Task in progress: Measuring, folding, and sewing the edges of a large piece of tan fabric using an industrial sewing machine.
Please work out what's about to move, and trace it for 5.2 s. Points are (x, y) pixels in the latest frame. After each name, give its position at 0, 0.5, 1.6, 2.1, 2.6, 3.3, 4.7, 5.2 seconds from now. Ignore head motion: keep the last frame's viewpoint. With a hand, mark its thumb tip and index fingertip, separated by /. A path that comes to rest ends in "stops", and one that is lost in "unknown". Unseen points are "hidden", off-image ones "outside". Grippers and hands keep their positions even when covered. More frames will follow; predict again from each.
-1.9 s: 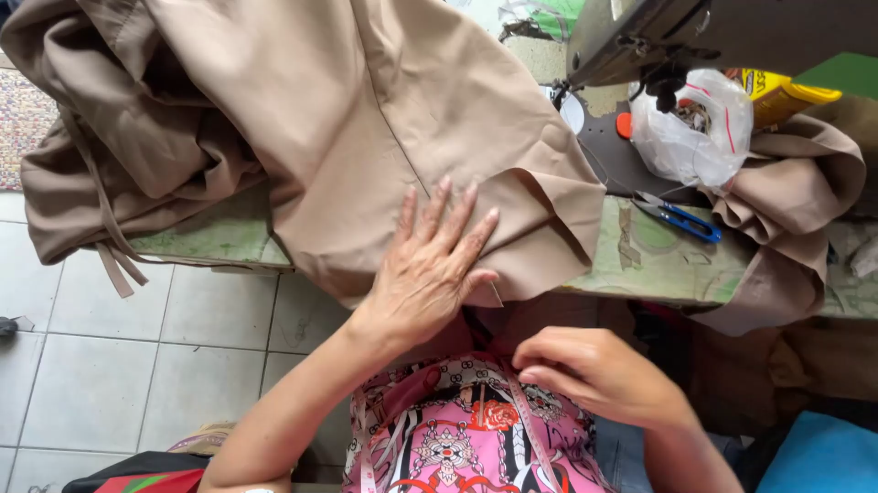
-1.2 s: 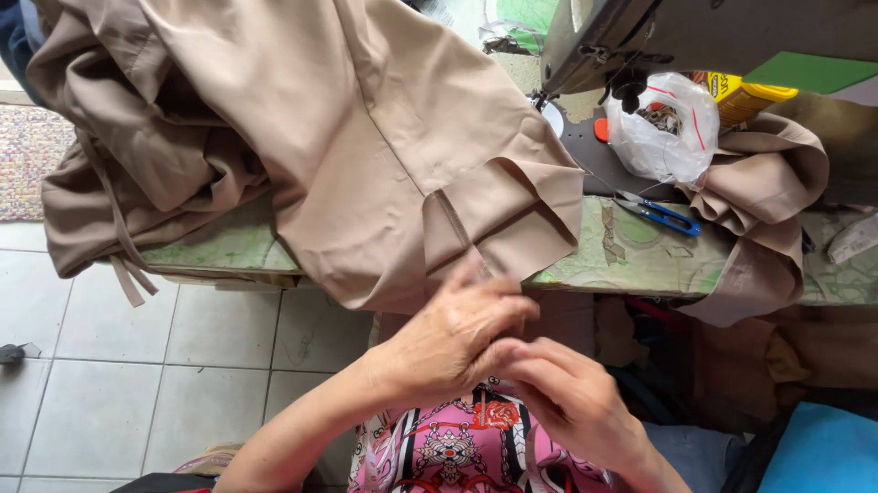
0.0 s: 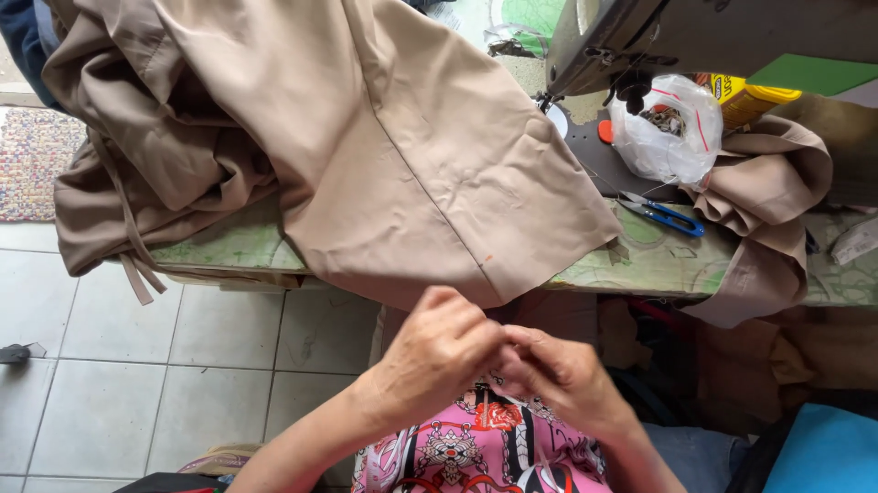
large tan fabric garment: (329, 137) (335, 138) (326, 117) stops
pink measuring tape: (521, 390) (588, 303) (518, 288) (496, 306) (490, 311) (482, 307) (492, 273) (492, 274)
orange tailor's chalk: (606, 130) (606, 130) (606, 130) (606, 130) (606, 130) (606, 130) hidden (518, 204)
left hand: (510, 343)/(496, 345) (466, 300)/(478, 302) (473, 238)/(465, 203) (476, 248)/(464, 212) (465, 249)/(460, 205) (455, 245)/(456, 203) (465, 268)/(469, 229) (464, 270)/(470, 222)
right hand: (510, 367)/(497, 332) (592, 324)/(579, 308) (524, 196)/(526, 188) (476, 227)/(467, 212) (471, 248)/(466, 215) (474, 254)/(461, 225) (640, 159)/(621, 154) (511, 209)/(509, 202)

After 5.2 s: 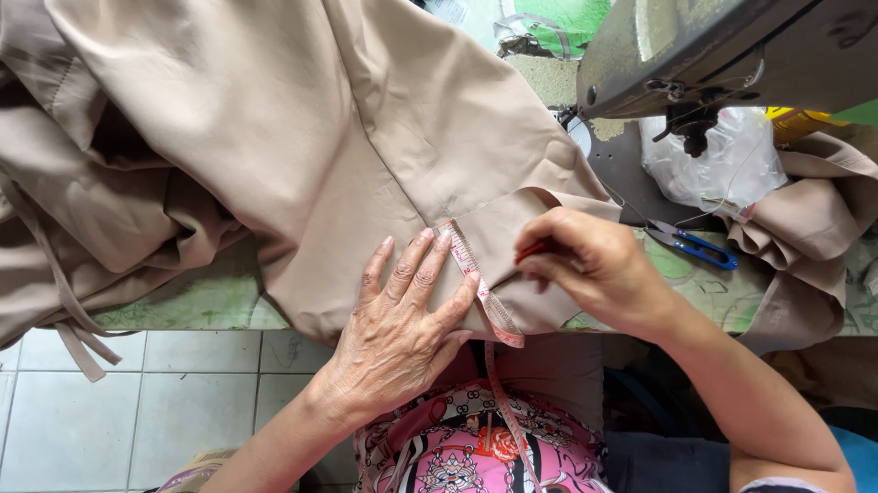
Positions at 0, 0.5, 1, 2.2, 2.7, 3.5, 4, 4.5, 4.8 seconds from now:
large tan fabric garment: (302, 157) (302, 157) (302, 157) (331, 157) (332, 162) (317, 160) stops
pink measuring tape: (501, 340) (501, 339) (500, 339) (541, 331) (543, 336) (534, 332) (538, 333) (532, 432) (532, 432)
orange tailor's chalk: (530, 251) hidden hidden (580, 323) (580, 336) hidden hidden (634, 119) (611, 138)
left hand: (468, 330)/(475, 277) (467, 326)/(474, 265) (468, 330)/(474, 275) (485, 314)/(511, 281) (520, 341)/(524, 291) (516, 334)/(519, 291) (517, 336)/(524, 293) (536, 337)/(553, 322) (481, 278)/(451, 211)
right hand: (523, 263)/(520, 254) (483, 261)/(476, 261) (507, 242)/(493, 245) (579, 342)/(564, 318) (586, 358)/(568, 335) (521, 254)/(508, 259) (541, 253)/(531, 239) (655, 129)/(684, 135) (616, 126)/(606, 124)

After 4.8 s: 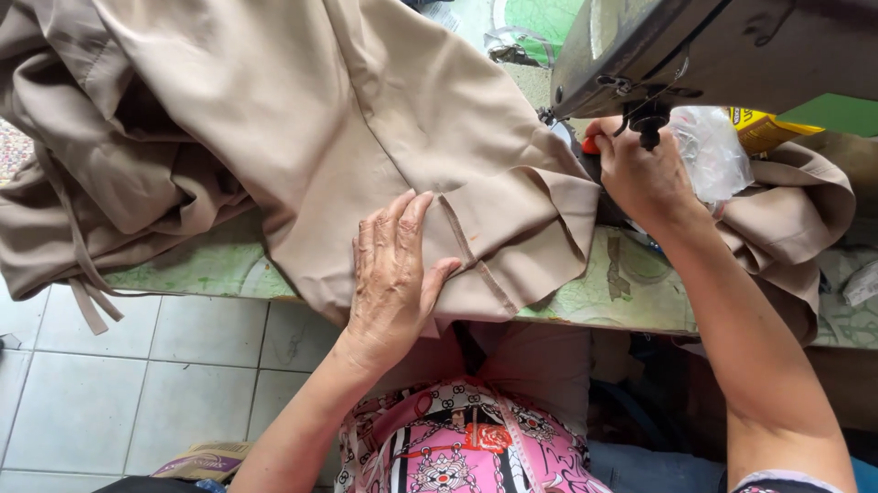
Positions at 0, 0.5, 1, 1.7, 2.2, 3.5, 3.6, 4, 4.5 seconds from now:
large tan fabric garment: (309, 144) (296, 153) stops
left hand: (456, 261)/(427, 194) (451, 251)/(432, 207) (434, 236)/(437, 237) (435, 260)/(431, 259) (446, 250)/(437, 239) (433, 248)/(432, 223) (431, 247)/(431, 225) (439, 252)/(427, 239) (427, 247)/(433, 247)
right hand: (597, 133)/(587, 132) (460, 242)/(441, 202) (468, 220)/(456, 225) (473, 226)/(465, 242) (465, 248)/(468, 234) (465, 241)/(458, 229) (461, 242)/(457, 230) (465, 239)/(463, 231) (472, 229)/(464, 237)

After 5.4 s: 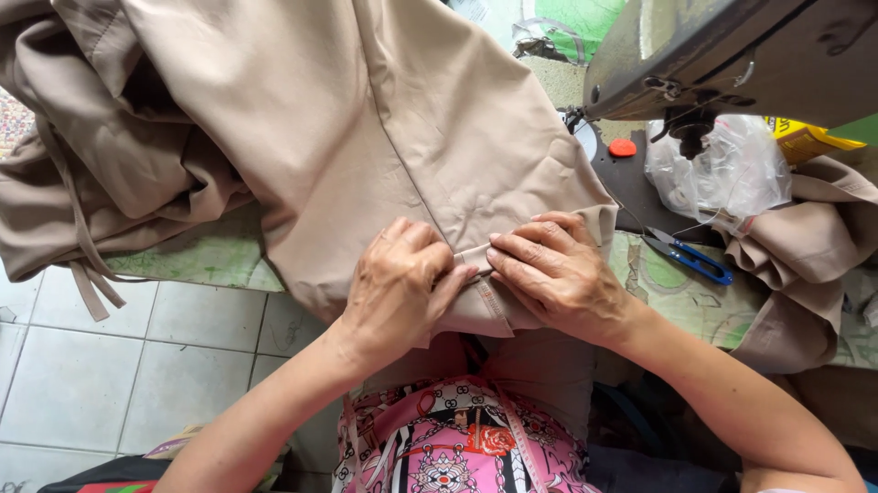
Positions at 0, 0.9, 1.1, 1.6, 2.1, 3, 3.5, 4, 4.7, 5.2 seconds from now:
large tan fabric garment: (316, 148) (331, 123) (348, 124) (349, 120) (335, 116) (309, 128) (304, 123) (312, 118) (295, 95) (310, 109)
left hand: (470, 268)/(443, 274) (469, 270)/(474, 258) (480, 270)/(479, 260) (470, 260)/(469, 256) (484, 270)/(481, 274) (471, 267)/(477, 260) (472, 270)/(480, 262) (474, 266)/(481, 255) (436, 183)/(440, 154) (514, 305)/(500, 255)
right hand: (495, 269)/(490, 258) (510, 247)/(504, 252) (521, 242)/(517, 251) outside outside (524, 254)/(496, 253) (506, 247)/(495, 247) (489, 256)/(491, 251) (505, 223)/(483, 199) (498, 264)/(474, 234)

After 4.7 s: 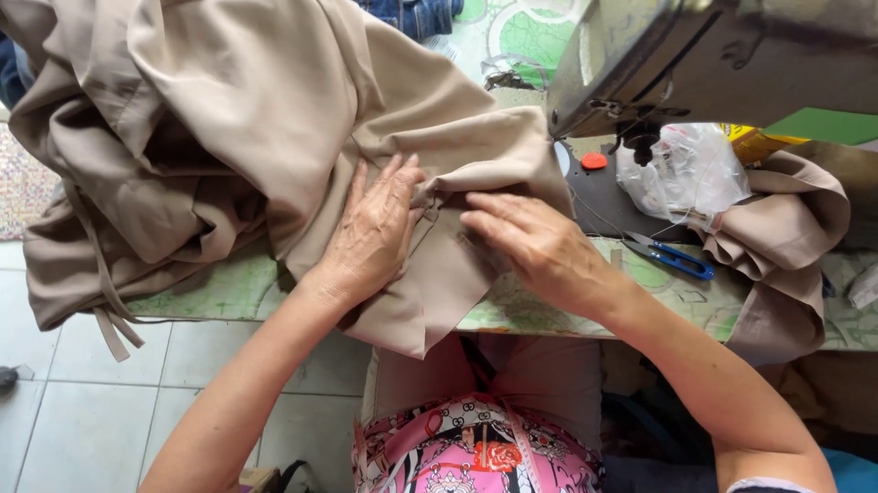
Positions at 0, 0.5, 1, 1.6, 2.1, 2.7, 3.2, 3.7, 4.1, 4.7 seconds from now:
large tan fabric garment: (288, 144) (302, 155) (303, 152) (303, 159) (301, 166) (303, 167) (303, 167) (300, 164) (297, 164) (294, 157)
left hand: (422, 210)/(423, 182) (501, 314)/(483, 269) (446, 303)/(451, 295) (487, 306)/(454, 261) (446, 298)/(445, 288) (442, 283)/(448, 282) (447, 281)/(460, 269) (448, 281)/(458, 272) (423, 304)/(430, 298) (408, 291)/(401, 289)
right hand: (485, 239)/(463, 220) (485, 278)/(460, 253) (499, 288)/(464, 271) (475, 271)/(477, 263) (475, 275)/(480, 261) (469, 271)/(475, 262) (502, 258)/(492, 255) (520, 279)/(487, 267) (490, 279)/(464, 269) (466, 274)/(461, 260)

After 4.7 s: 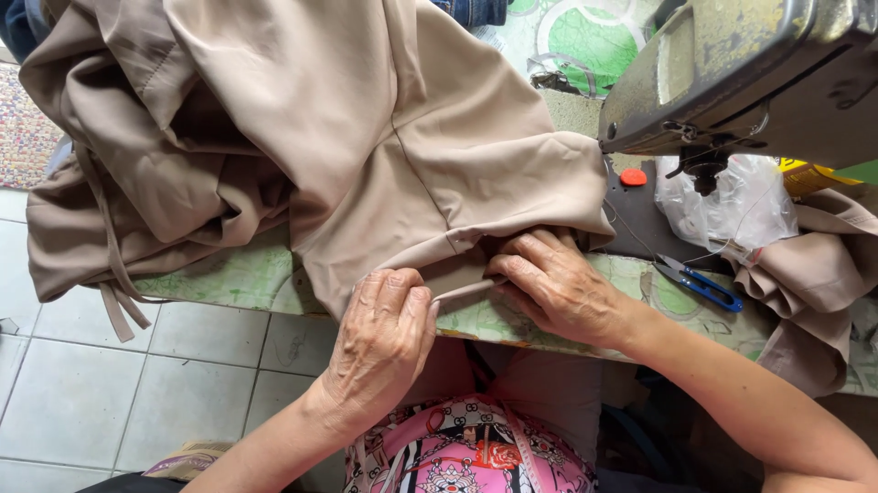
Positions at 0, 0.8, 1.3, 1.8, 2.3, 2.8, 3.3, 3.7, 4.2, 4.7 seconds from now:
large tan fabric garment: (327, 144) (328, 133) (329, 128) (315, 149) (318, 144) (321, 145) (340, 135) (349, 129) (357, 117) (395, 110)
left hand: (435, 299)/(427, 296) (426, 299)/(478, 249) (446, 296)/(475, 257) (488, 336)/(488, 274) (498, 300)/(509, 273) (523, 257)/(535, 230) (555, 239)/(561, 213) (571, 225)/(577, 198) (585, 211)/(590, 188) (600, 201)/(609, 178)
right hand: (493, 285)/(489, 270) (490, 265)/(490, 249) (509, 246)/(499, 243) (517, 255)/(507, 245) (542, 209)/(521, 213) (598, 221)/(581, 211) (588, 187)/(589, 181) (600, 192)/(600, 179) (607, 209)/(589, 188) (602, 200)/(596, 180)

